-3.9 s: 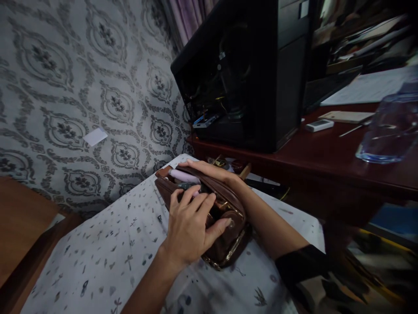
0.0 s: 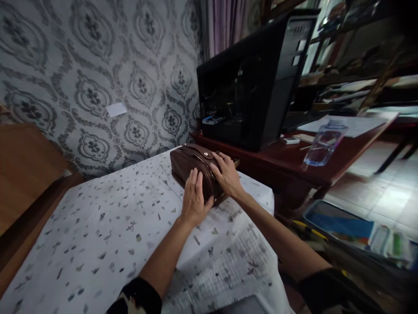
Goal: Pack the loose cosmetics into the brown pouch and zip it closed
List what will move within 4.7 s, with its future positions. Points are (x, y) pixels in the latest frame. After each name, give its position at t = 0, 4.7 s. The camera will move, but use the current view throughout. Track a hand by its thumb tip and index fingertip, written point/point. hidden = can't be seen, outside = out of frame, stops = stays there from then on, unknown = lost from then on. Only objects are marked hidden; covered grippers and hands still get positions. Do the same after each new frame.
left hand: (210, 194)/(202, 172) (168, 149)/(171, 149)

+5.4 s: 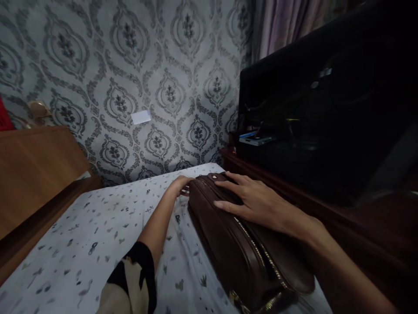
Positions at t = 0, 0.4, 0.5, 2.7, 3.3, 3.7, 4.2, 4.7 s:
left hand: (198, 179)/(196, 181) (204, 173)/(199, 173) (205, 172)/(199, 171) (213, 162)/(207, 159) (213, 158)/(209, 158) (214, 162)/(210, 159) (221, 166)/(215, 169) (202, 172)/(199, 175)
right hand: (214, 202)/(215, 183) (225, 199)/(221, 183) (231, 199)/(223, 184) (214, 204)/(215, 190) (215, 206)/(215, 193) (216, 205)/(214, 190) (215, 206)/(215, 189) (215, 205)/(211, 191)

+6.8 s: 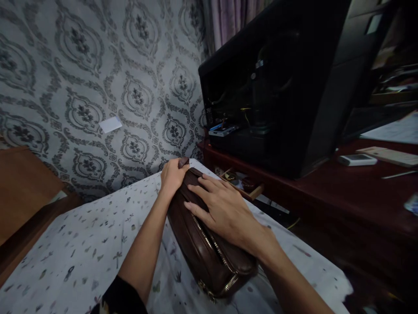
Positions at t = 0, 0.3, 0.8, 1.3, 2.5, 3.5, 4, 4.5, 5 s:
left hand: (188, 165)/(187, 168) (187, 164)/(186, 170) (177, 168)/(175, 172) (169, 173)/(172, 176) (194, 166)/(192, 174) (175, 180)/(172, 186) (199, 181)/(197, 188) (206, 191)/(216, 190) (202, 192)/(202, 198)
right hand: (185, 202)/(189, 189) (187, 200)/(186, 190) (188, 204)/(186, 190) (194, 206)/(190, 199) (203, 213)/(205, 196) (215, 231)/(216, 205) (227, 221)/(228, 194) (236, 207)/(226, 191) (229, 205)/(221, 192)

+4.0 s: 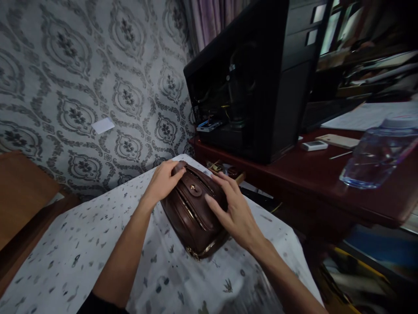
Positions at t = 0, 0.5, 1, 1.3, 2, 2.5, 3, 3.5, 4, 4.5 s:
left hand: (184, 170)/(183, 176) (191, 177)/(200, 176) (188, 178)/(189, 183) (180, 178)/(188, 182) (180, 174)/(189, 173) (180, 161)/(180, 165) (185, 165)/(188, 172) (170, 176)/(167, 179) (180, 182)/(179, 184) (191, 167)/(187, 174)
right hand: (205, 197)/(207, 177) (213, 187)/(206, 176) (207, 186)/(202, 177) (208, 186)/(201, 179) (203, 188)/(197, 181) (203, 187)/(198, 182) (203, 187)/(197, 183) (202, 192)/(196, 181) (202, 191)/(195, 181) (208, 202)/(207, 188)

